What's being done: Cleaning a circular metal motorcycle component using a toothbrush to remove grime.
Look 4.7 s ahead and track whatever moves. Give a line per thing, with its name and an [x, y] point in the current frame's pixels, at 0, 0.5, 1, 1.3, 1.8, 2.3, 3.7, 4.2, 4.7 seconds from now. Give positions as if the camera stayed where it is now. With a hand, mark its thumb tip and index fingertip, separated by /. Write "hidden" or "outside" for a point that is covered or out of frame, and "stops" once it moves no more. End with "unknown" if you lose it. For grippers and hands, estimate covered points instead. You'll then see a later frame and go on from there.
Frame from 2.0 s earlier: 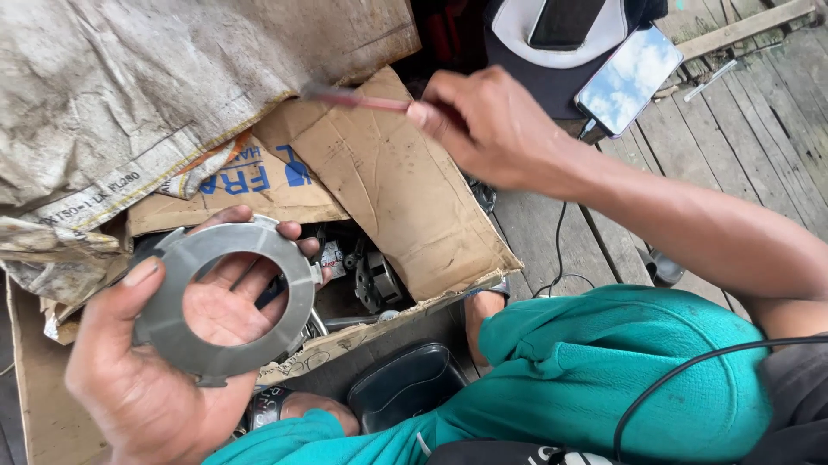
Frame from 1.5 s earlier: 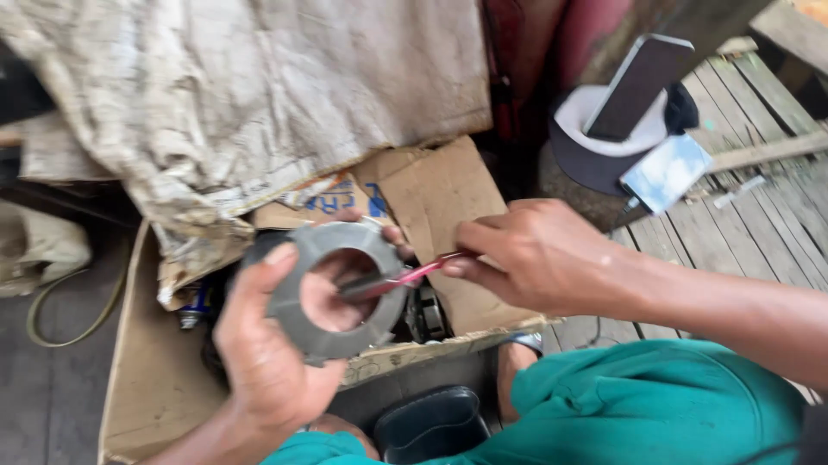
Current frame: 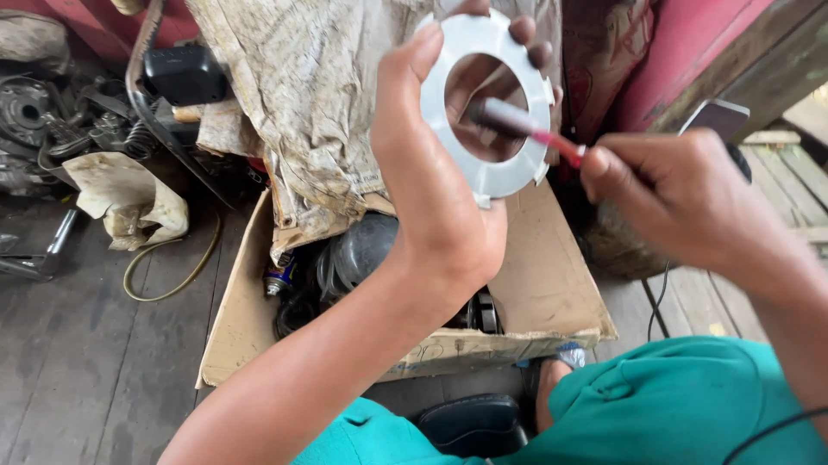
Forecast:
tabbed metal clutch plate ring: [485, 107] [536, 117] [523, 82] [501, 151] [472, 216] [451, 217] [421, 202] stops
red toothbrush: [550, 139] [574, 128] [564, 143] [539, 213] [542, 225] [548, 229] [525, 273] [501, 268] [509, 264]
left hand: [431, 40]/[498, 29] [469, 68]/[465, 86] [471, 29]/[518, 17] [437, 122]/[484, 92] [416, 193]/[466, 172] [389, 199]/[450, 174] [372, 195]/[413, 165] [364, 187]/[399, 161] [368, 189]/[404, 165]
right hand: [585, 161]/[598, 205] [590, 146]/[592, 209] [590, 171]/[582, 219] [577, 209]/[579, 234] [575, 221]/[582, 236] [570, 233]/[573, 247] [541, 272]/[565, 300] [521, 270]/[543, 294] [533, 268]/[557, 290]

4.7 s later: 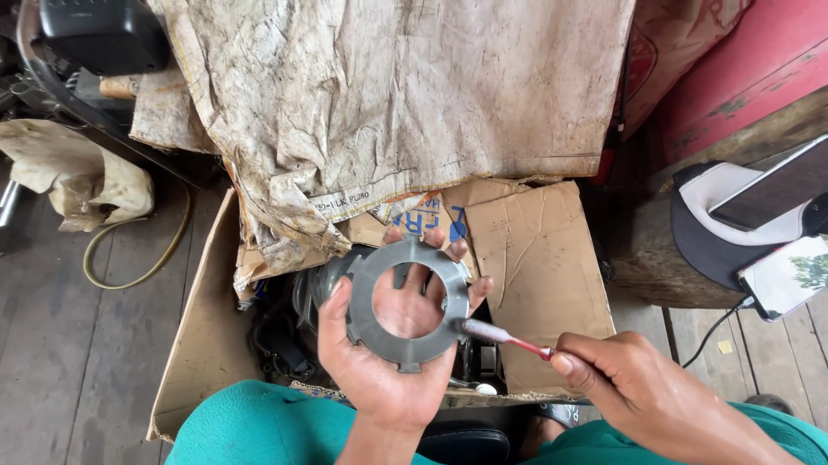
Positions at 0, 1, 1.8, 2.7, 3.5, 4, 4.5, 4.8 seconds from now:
red toothbrush: [524, 344] [522, 345] [531, 328] [524, 343] [531, 327] [519, 349] [524, 335] [522, 345]
left hand: [341, 283]/[397, 240] [352, 287]/[413, 236] [353, 287]/[415, 237] [360, 286]/[420, 235] stops
right hand: [554, 363]/[580, 389] [554, 367]/[575, 386] [563, 353]/[584, 373] [557, 359]/[575, 377] [563, 350]/[586, 369] [552, 364]/[570, 385] [556, 356]/[581, 377] [553, 362]/[576, 382]

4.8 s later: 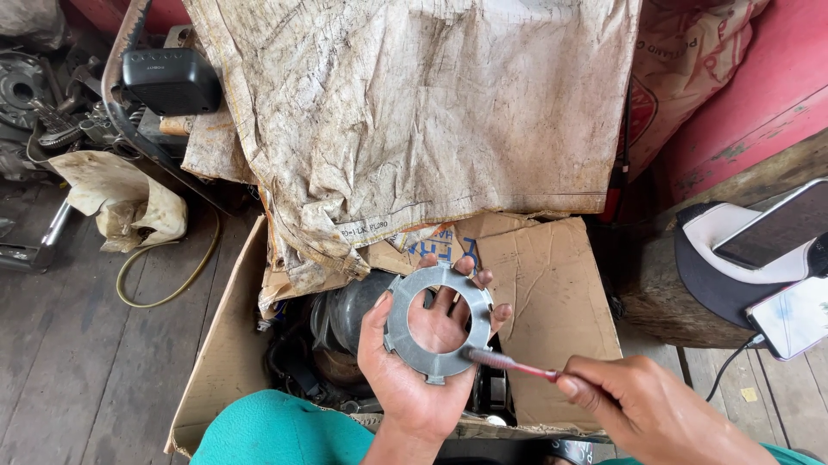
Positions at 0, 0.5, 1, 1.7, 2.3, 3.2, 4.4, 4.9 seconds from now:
left hand: [385, 297]/[434, 257] [385, 296]/[434, 258] [386, 296]/[434, 260] [388, 297]/[432, 266] [388, 297]/[433, 262] [392, 296]/[435, 263] [394, 305]/[432, 277] [391, 305]/[429, 276]
right hand: [561, 386]/[583, 407] [558, 391]/[581, 413] [562, 385]/[587, 409] [563, 382]/[586, 405] [556, 393]/[585, 412] [555, 393]/[578, 413] [563, 384]/[567, 389] [567, 379]/[574, 389]

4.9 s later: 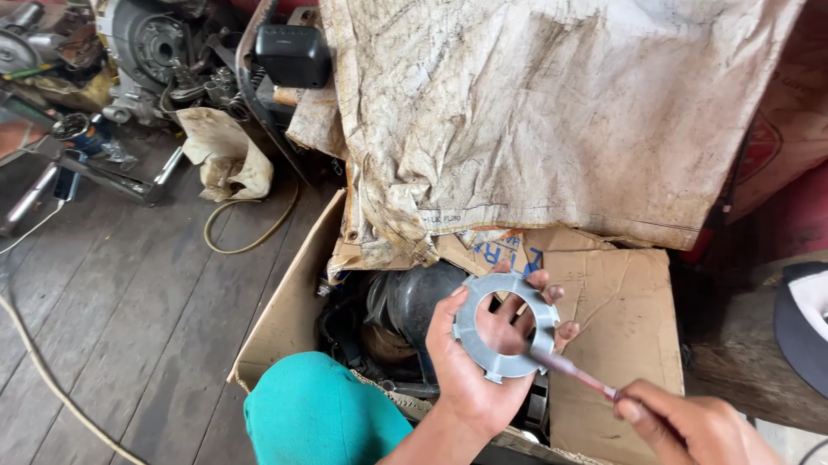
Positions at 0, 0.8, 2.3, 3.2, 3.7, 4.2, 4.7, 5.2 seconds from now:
red toothbrush: [593, 382] [575, 389] [587, 376] [587, 377] [572, 401] [583, 379] [581, 384] [568, 400]
right hand: [622, 410]/[627, 422] [604, 411]/[625, 432] [611, 413]/[628, 430] [614, 412]/[628, 427] [603, 421]/[628, 443] [608, 410]/[626, 431] [609, 413]/[628, 431] [598, 422]/[625, 441]

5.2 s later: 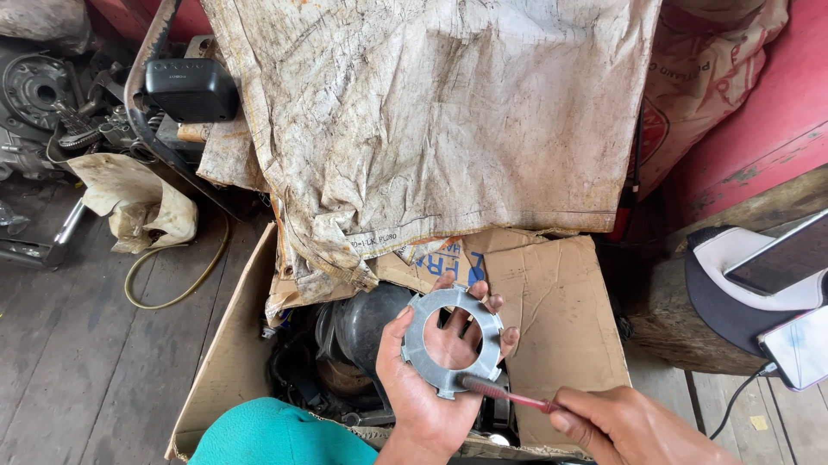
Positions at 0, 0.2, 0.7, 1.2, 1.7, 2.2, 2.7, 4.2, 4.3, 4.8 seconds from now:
red toothbrush: [525, 400] [535, 373] [524, 400] [530, 387] [532, 385] [529, 385] [528, 399] [527, 398] [517, 425] [534, 390]
right hand: [554, 417]/[581, 430] [561, 403]/[581, 418] [554, 413]/[581, 427] [556, 413]/[581, 425] [558, 405]/[587, 423] [555, 410]/[582, 426] [554, 412]/[585, 426] [552, 421]/[580, 437] [548, 437]/[582, 452] [560, 410]/[594, 426]

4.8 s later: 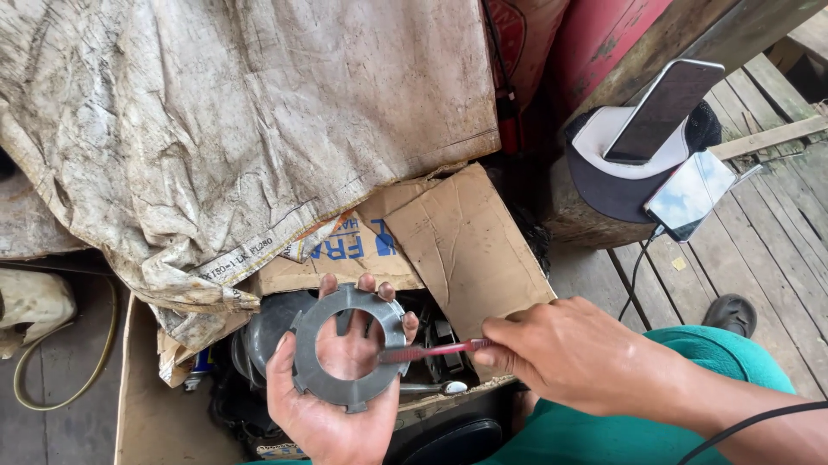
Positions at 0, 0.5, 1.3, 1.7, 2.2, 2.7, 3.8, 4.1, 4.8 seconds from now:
tabbed metal clutch plate ring: [349, 346] [349, 350] [393, 352] [411, 353] [399, 347] [363, 345] [359, 345] [349, 342] [343, 345]
red toothbrush: [452, 349] [442, 370] [461, 297] [457, 327] [460, 358] [471, 346] [470, 326] [457, 364] [480, 322]
left hand: [288, 337]/[334, 286] [285, 342]/[333, 288] [341, 327]/[398, 278] [369, 315]/[423, 279] [351, 314]/[405, 274] [307, 329]/[352, 275] [300, 332]/[346, 270] [286, 330]/[336, 267] [284, 334]/[334, 271]
right hand: [478, 360]/[514, 359] [469, 372]/[515, 376] [490, 309]/[531, 321] [483, 334]/[514, 347] [485, 363]/[520, 368] [498, 351]/[528, 356] [494, 339]/[531, 349] [481, 366]/[519, 373] [505, 338]/[536, 350]

